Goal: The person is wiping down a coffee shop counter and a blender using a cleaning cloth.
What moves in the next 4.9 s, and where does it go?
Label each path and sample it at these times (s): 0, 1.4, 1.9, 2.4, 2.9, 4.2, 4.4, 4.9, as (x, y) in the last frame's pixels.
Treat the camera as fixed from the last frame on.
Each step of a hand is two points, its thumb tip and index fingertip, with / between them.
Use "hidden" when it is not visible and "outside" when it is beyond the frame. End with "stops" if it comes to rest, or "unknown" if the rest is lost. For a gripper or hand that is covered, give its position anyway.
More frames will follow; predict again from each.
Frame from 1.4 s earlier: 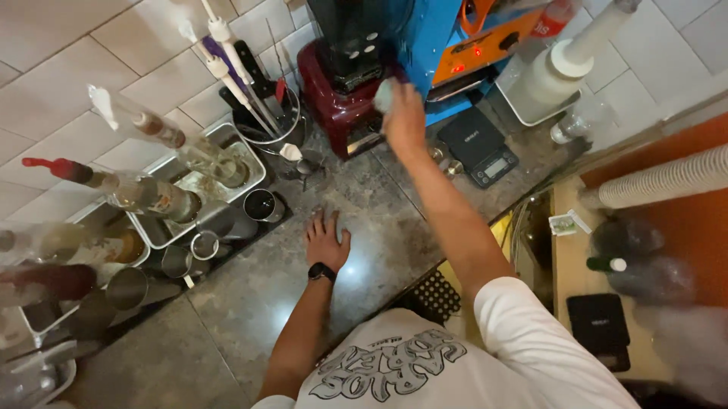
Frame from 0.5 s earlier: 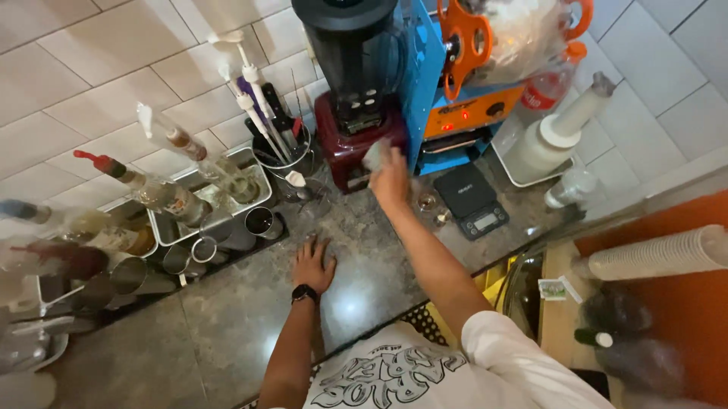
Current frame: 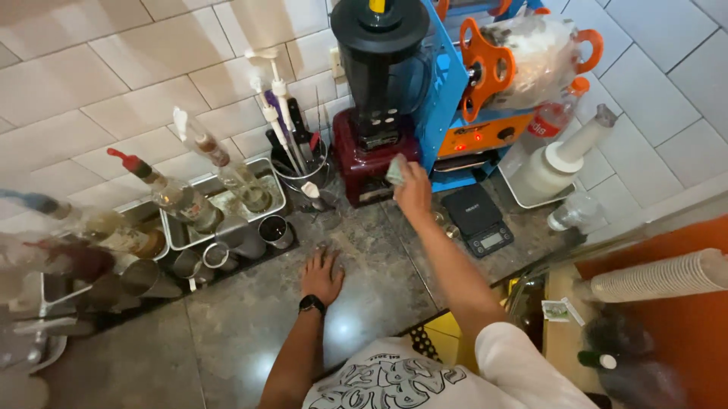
pale green cleaning cloth: (397, 170) (384, 198) (390, 186) (371, 191) (375, 197) (376, 218) (357, 217) (361, 209)
right hand: (398, 186)/(398, 156) (385, 175)/(397, 183) (407, 171)/(406, 177) (361, 183)/(373, 179) (378, 187)/(387, 191) (382, 215)/(389, 215) (362, 211)/(369, 210) (351, 199)/(369, 198)

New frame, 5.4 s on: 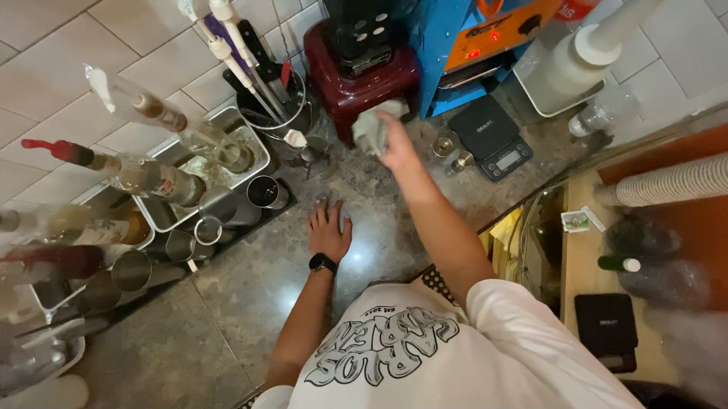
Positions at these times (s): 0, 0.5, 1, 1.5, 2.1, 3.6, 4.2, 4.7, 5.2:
pale green cleaning cloth: (375, 126) (397, 110) (402, 119) (377, 134) (396, 145) (394, 163) (377, 196) (384, 208) (441, 174)
right hand: (374, 107)/(371, 111) (400, 92)/(401, 95) (407, 106)/(410, 112) (382, 125)/(386, 125) (405, 139)/(418, 139) (408, 156)/(405, 149) (365, 205)/(370, 181) (384, 222)/(379, 210) (455, 200)/(446, 180)

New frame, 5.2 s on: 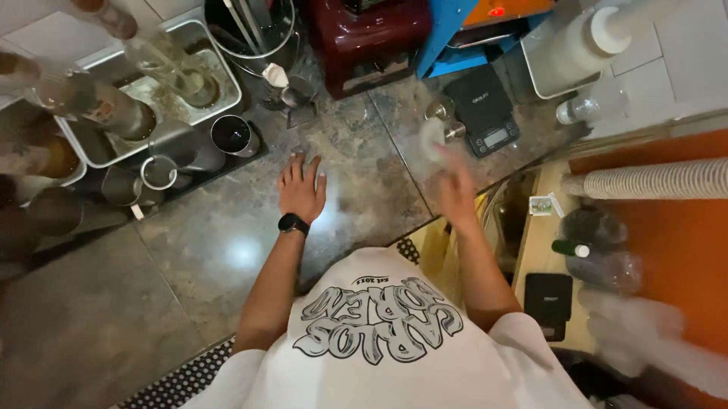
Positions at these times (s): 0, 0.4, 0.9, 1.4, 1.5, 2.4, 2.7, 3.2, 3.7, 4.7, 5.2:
pale green cleaning cloth: (433, 141) (373, 165) (404, 172) (397, 181) (396, 182) (383, 200) (389, 203) (383, 210) (368, 215) (344, 207) (326, 204)
left hand: (324, 176)/(320, 158) (323, 177)/(319, 161) (329, 180)/(323, 163) (335, 186)/(326, 165) (337, 186)/(326, 165) (345, 221)/(341, 198) (344, 227)/(344, 202) (340, 228)/(337, 203) (334, 224)/(341, 199) (266, 238)/(253, 213) (256, 237)/(243, 213)
right hand: (443, 171)/(437, 148) (359, 183)/(364, 156) (384, 192)/(393, 163) (398, 210)/(409, 183) (392, 202)/(402, 176) (356, 213)/(364, 183) (370, 222)/(377, 192) (365, 228)/(374, 196) (351, 238)/(355, 205) (329, 236)/(323, 204) (300, 219)/(309, 185)

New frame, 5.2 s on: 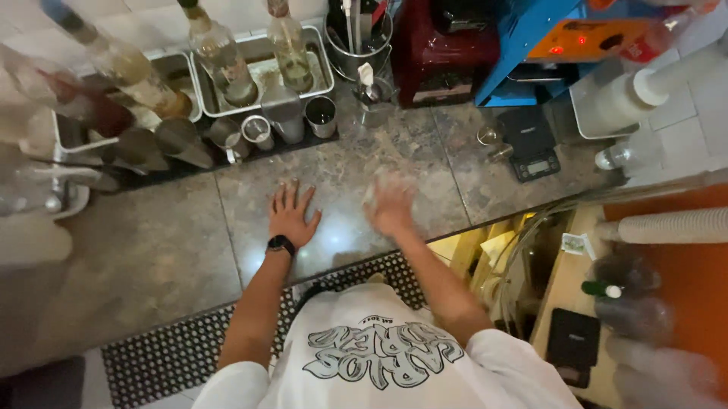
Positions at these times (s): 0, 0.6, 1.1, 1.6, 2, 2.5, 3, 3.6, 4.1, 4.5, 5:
pale green cleaning cloth: (387, 195) (343, 197) (347, 195) (338, 229) (280, 197) (305, 190) (402, 200) (388, 210) (321, 247) (298, 236) (357, 217)
left hand: (320, 212)/(314, 188) (233, 228)/(225, 203) (228, 222)/(219, 196) (228, 227)/(220, 203) (223, 229)/(215, 204) (225, 232)/(217, 204) stops
right hand: (361, 204)/(375, 177) (322, 197)/(338, 175) (327, 191)/(348, 169) (322, 245)/(333, 219) (254, 211)/(270, 178) (281, 190)/(300, 164) (379, 185)/(414, 178) (372, 205)/(393, 191) (299, 252)/(307, 224) (276, 248)/(287, 217) (336, 220)/(358, 201)

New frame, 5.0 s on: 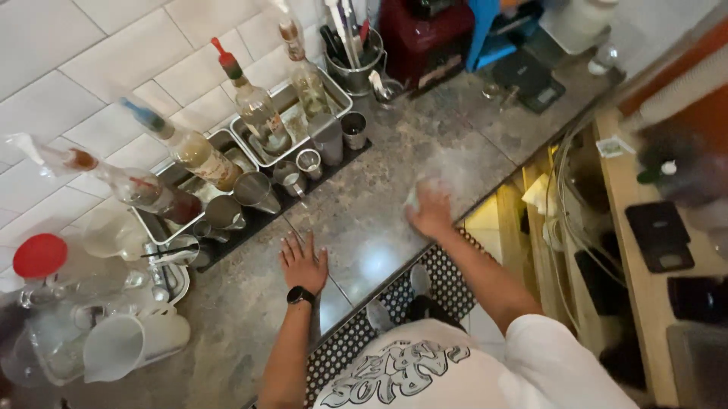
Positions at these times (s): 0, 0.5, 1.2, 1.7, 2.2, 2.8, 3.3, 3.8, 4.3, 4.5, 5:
pale green cleaning cloth: (423, 198) (426, 211) (434, 220) (421, 224) (457, 177) (469, 166) (482, 151) (473, 164) (437, 195) (471, 163) (459, 191)
left hand: (325, 250)/(309, 231) (323, 248)/(308, 228) (321, 244)/(308, 226) (380, 228)/(375, 215) (419, 198)/(421, 191) (401, 198)/(394, 185) (394, 204)/(374, 184) stops
right hand: (407, 208)/(418, 185) (412, 224)/(419, 202) (421, 224)/(416, 200) (411, 247)/(403, 220) (439, 189)/(447, 164) (451, 173)/(464, 155) (465, 161)/(475, 136) (459, 184)/(460, 160) (424, 215)/(417, 187) (456, 174)/(457, 148) (445, 208)/(442, 176)

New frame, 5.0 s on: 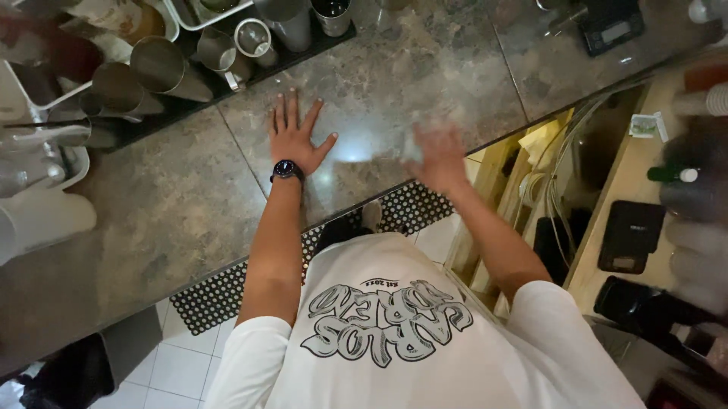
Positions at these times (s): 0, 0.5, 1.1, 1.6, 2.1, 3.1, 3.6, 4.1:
pale green cleaning cloth: (427, 145) (459, 108) (444, 120) (445, 119) (445, 120) (444, 122) (457, 108) (388, 132)
right hand: (402, 160)/(412, 120) (434, 115)/(462, 85) (417, 130)/(439, 101) (418, 128)/(440, 99) (418, 130)/(438, 101) (417, 130)/(438, 101) (432, 112)/(463, 84) (365, 150)/(375, 111)

